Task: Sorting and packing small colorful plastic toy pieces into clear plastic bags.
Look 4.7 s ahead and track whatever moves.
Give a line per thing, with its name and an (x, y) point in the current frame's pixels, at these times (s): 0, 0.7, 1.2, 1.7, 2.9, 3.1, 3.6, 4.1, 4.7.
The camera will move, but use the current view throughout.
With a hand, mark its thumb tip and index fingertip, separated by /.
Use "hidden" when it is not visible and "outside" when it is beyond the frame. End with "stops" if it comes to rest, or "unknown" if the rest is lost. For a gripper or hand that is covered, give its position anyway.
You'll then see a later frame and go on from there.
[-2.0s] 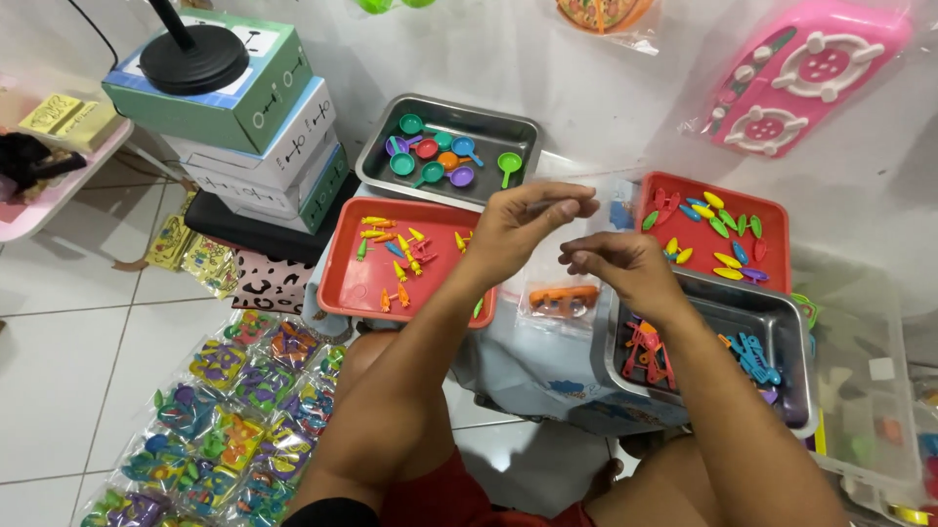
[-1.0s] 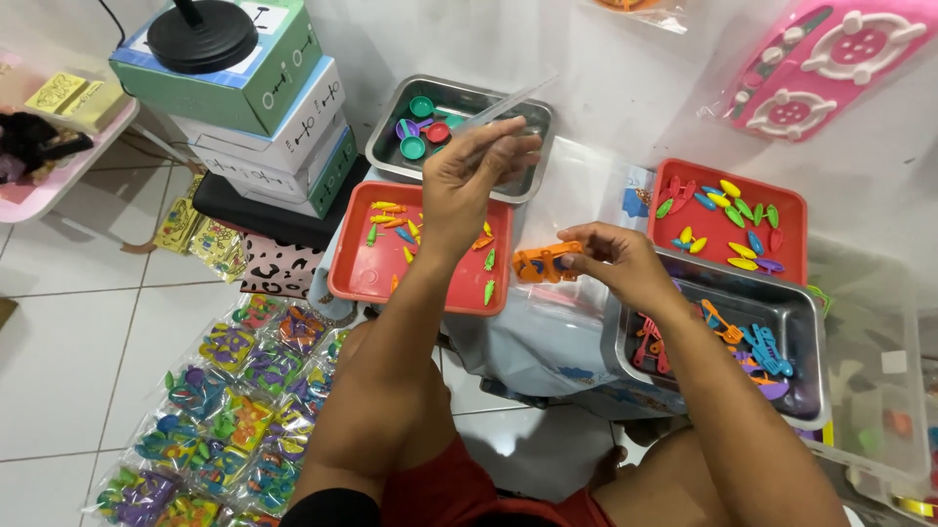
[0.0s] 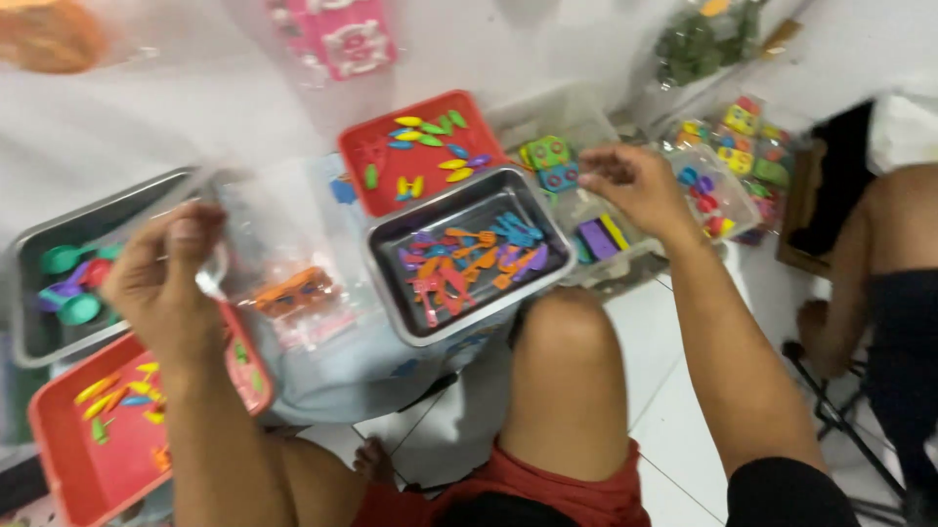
clear plastic bag with orange toy stove: (271, 263) hidden hidden hidden (240, 266) (239, 266) (255, 266) (261, 271) (251, 273)
purple toy pot: hidden (690, 157) (678, 153) (690, 146) (247, 145) (240, 174) (250, 193) (249, 204) (238, 204)
right hand: (587, 185)/(584, 162) (671, 179)/(676, 164) (681, 167)/(683, 148) (680, 158)/(691, 157) (283, 175)/(260, 141) (288, 205)/(245, 174) (304, 210)/(255, 202) (260, 205)/(240, 185) (226, 198)/(225, 178)

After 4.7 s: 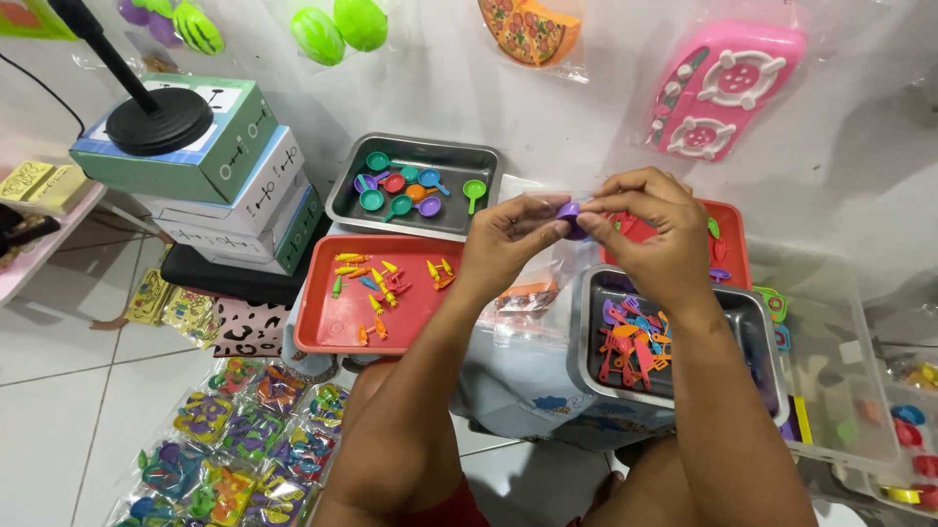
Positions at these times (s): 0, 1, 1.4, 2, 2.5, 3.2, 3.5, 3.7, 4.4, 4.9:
clear plastic bag with orange toy stove: (539, 269) (537, 253) (532, 260) (542, 260) (552, 262) (574, 255) (578, 250) (572, 250) (594, 240) (592, 234)
purple toy pot: (572, 220) (562, 203) (565, 214) (575, 222) (590, 214) (603, 226) (608, 231) (598, 227) (608, 230) (607, 232)
left hand: (568, 229)/(561, 195) (555, 219)/(551, 186) (563, 223)/(557, 192) (572, 239)/(562, 197) (561, 238)/(567, 224) (569, 240)/(573, 227) (575, 242)/(579, 230) (573, 235)/(577, 224) (578, 252)/(582, 225) (576, 242)/(580, 227)
right hand: (580, 213)/(590, 201) (607, 267)/(663, 187) (544, 260)/(552, 227) (554, 242)/(565, 220) (599, 206)/(599, 192) (616, 203)/(621, 206) (618, 205)/(623, 199) (598, 217)/(605, 204) (611, 207)/(611, 203) (611, 212)/(612, 201)

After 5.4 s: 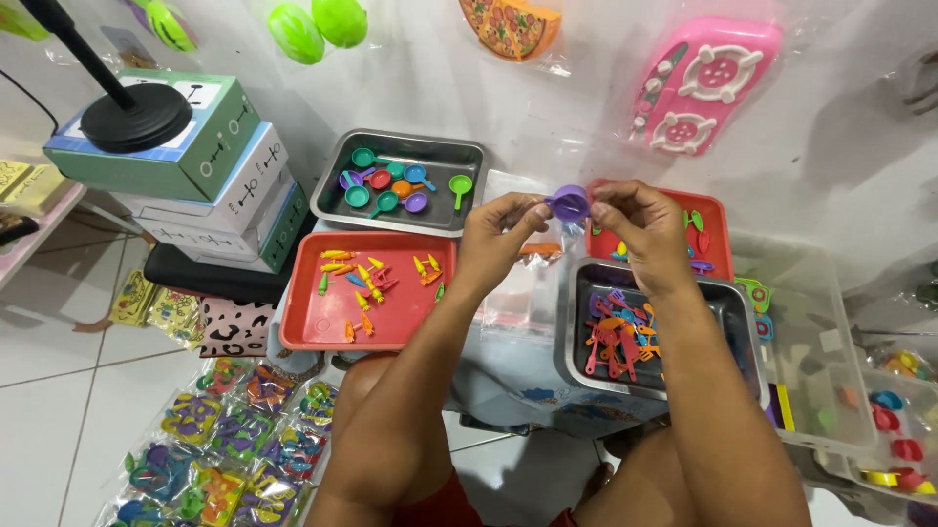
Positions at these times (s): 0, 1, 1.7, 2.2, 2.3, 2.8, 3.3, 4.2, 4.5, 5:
clear plastic bag with orange toy stove: (560, 212) (561, 231) (556, 229) (543, 252) (543, 252) (555, 246) (573, 247) (575, 222) stops
purple toy pot: (569, 205) (568, 219) (561, 218) (568, 252) (568, 251) (582, 239) (595, 224) (570, 244) stops
left hand: (547, 213)/(548, 203) (561, 237)/(558, 204) (557, 231)/(551, 200) (556, 224)/(556, 203) (557, 224)/(558, 205) (569, 268)/(568, 196) (563, 270)/(569, 244) (562, 269)/(566, 233) (562, 266)/(563, 230) (560, 276)/(562, 227)
right hand: (593, 209)/(597, 194) (594, 220)/(605, 210) (580, 228)/(585, 186) (570, 226)/(572, 203) (570, 226)/(571, 208) (576, 227)/(581, 215) (598, 209)/(602, 180) (578, 220)/(584, 206) (572, 230)/(578, 214) (572, 229)/(576, 218)

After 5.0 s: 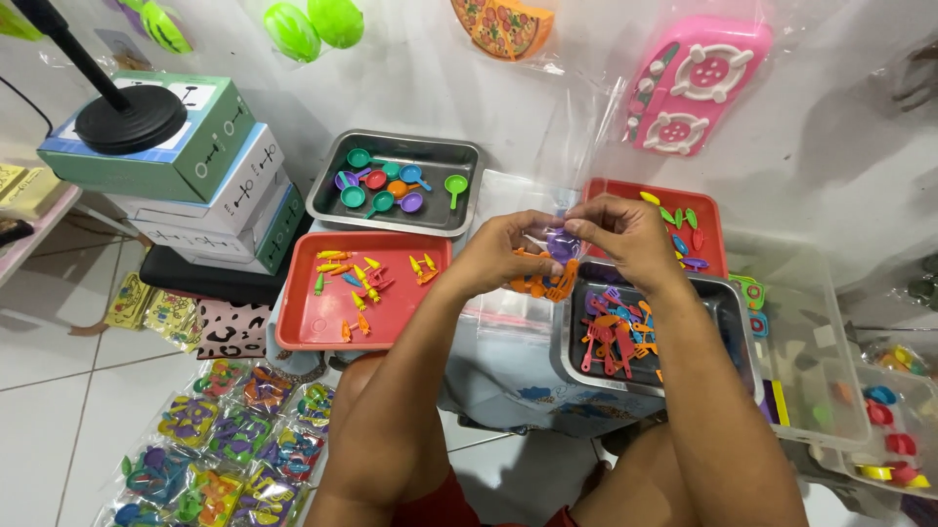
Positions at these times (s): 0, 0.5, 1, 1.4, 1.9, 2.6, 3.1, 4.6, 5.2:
clear plastic bag with orange toy stove: (566, 220) (564, 220) (572, 219) (573, 212) (397, 171) (188, 227) (196, 226) (367, 230) (536, 253)
purple toy pot: (561, 243) (560, 239) (569, 248) (570, 235) (394, 156) (195, 214) (205, 216) (373, 216) (452, 245)
purple toy frying pan: (410, 202) (410, 202) (410, 202) (410, 202) (410, 202) (410, 202) (410, 202) (521, 231) (560, 232)
left hand: (555, 275)/(557, 227) (554, 268)/(556, 225) (556, 274)/(558, 234) (553, 264)/(555, 231) (393, 185)/(384, 156) (203, 235)/(181, 205) (212, 236)/(194, 204) (370, 240)/(353, 177) (548, 254)/(555, 222)
right hand: (567, 228)/(571, 217) (564, 239)/(568, 217) (577, 225)/(584, 222) (579, 221)/(587, 206) (615, 201)/(608, 187) (500, 269)/(492, 252) (432, 241)/(430, 228) (475, 205)/(479, 222) (568, 241)/(566, 243)

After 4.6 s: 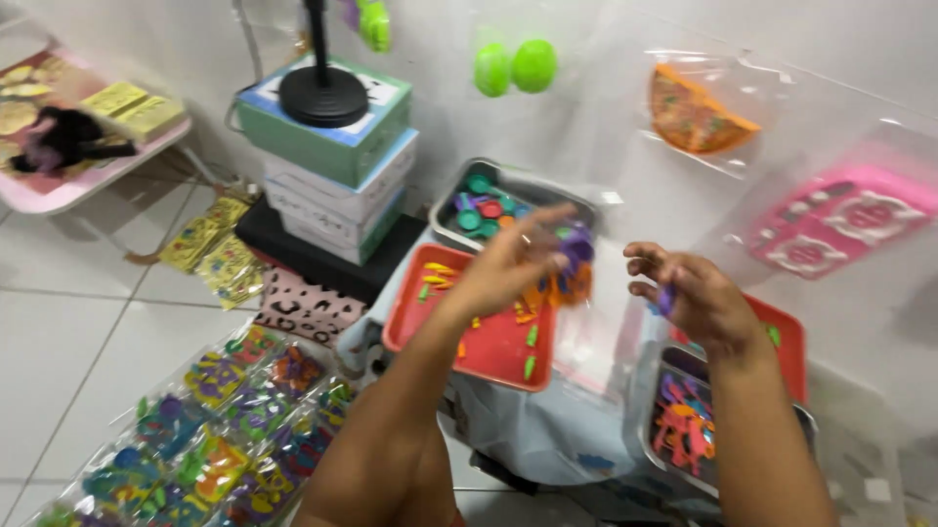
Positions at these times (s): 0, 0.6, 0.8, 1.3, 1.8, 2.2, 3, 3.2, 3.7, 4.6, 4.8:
clear plastic bag with orange toy stove: (564, 256) (687, 325) (693, 325) (702, 327) (705, 341) (712, 345) (691, 339) stops
purple toy pot: (576, 246) (632, 295) (650, 311) (695, 349) (707, 359) (711, 363) (695, 366) (684, 357) (679, 377) (690, 375) (689, 376)
purple toy frying pan: (667, 299) (694, 311) (703, 314) (741, 321) (740, 318) (719, 321) (681, 299) (690, 317) (686, 305) (673, 315) (670, 318)
left hand: (566, 266)/(569, 207) (707, 331)/(718, 304) (720, 305)/(722, 302) (729, 317)/(729, 301) (734, 344)/(738, 319) (732, 342)/(738, 313) (728, 321)/(735, 292) (714, 356)/(727, 279) (690, 340)/(695, 330) (681, 354)/(687, 339) (681, 356)/(687, 340)
right hand: (661, 266)/(659, 282) (718, 324)/(714, 324) (732, 325)/(731, 322) (809, 324)/(817, 319) (800, 320)/(812, 315) (777, 317)/(801, 305) (687, 333)/(697, 319) (701, 327)/(709, 315) (743, 304)/(740, 293) (752, 308)/(751, 290) (719, 316)/(723, 298)

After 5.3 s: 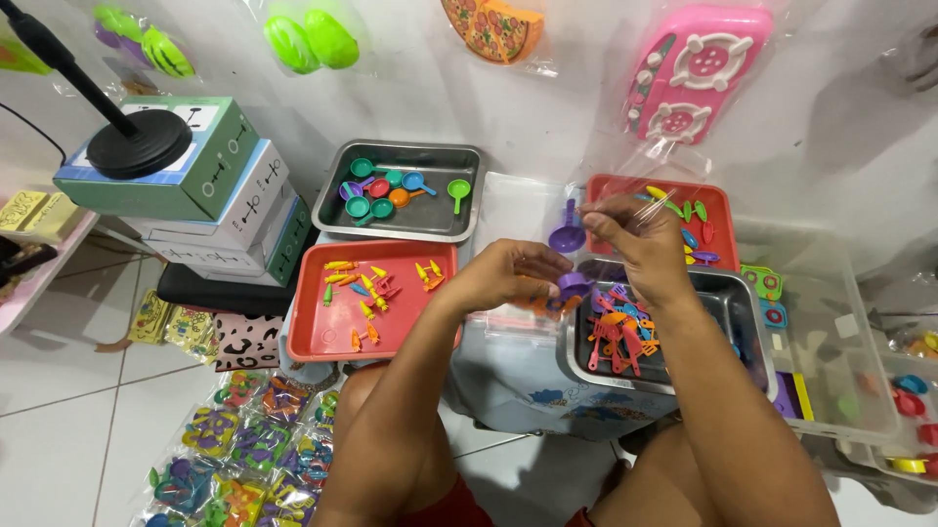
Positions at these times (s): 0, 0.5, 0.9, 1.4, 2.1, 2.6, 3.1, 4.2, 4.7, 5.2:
clear plastic bag with orange toy stove: (575, 252) (561, 254) (565, 247) (563, 232) (569, 234) (568, 239) (573, 240) (568, 237) (583, 231) (541, 271)
purple toy pot: (573, 285) (571, 280) (571, 275) (570, 268) (581, 261) (571, 270) (576, 259) (577, 263) (584, 260) (559, 293)
purple toy frying pan: (567, 237) (549, 258) (545, 257) (534, 248) (536, 252) (540, 264) (537, 245) (545, 261) (546, 253) (523, 295)
left hand: (554, 298)/(565, 265) (550, 287)/(556, 258) (557, 280)/(557, 252) (551, 263)/(552, 246) (541, 228)/(541, 218) (542, 231)/(544, 232) (551, 260)/(548, 231) (552, 252)/(552, 237) (561, 291)/(565, 258) (544, 238)/(549, 208)
right hand: (585, 216)/(590, 207) (570, 227)/(572, 203) (563, 250)/(567, 235) (563, 244)/(565, 229) (580, 225)/(583, 211) (561, 244)/(562, 232) (561, 234)/(569, 225) (571, 248)/(569, 233) (585, 225)/(584, 228) (549, 270)/(545, 273)

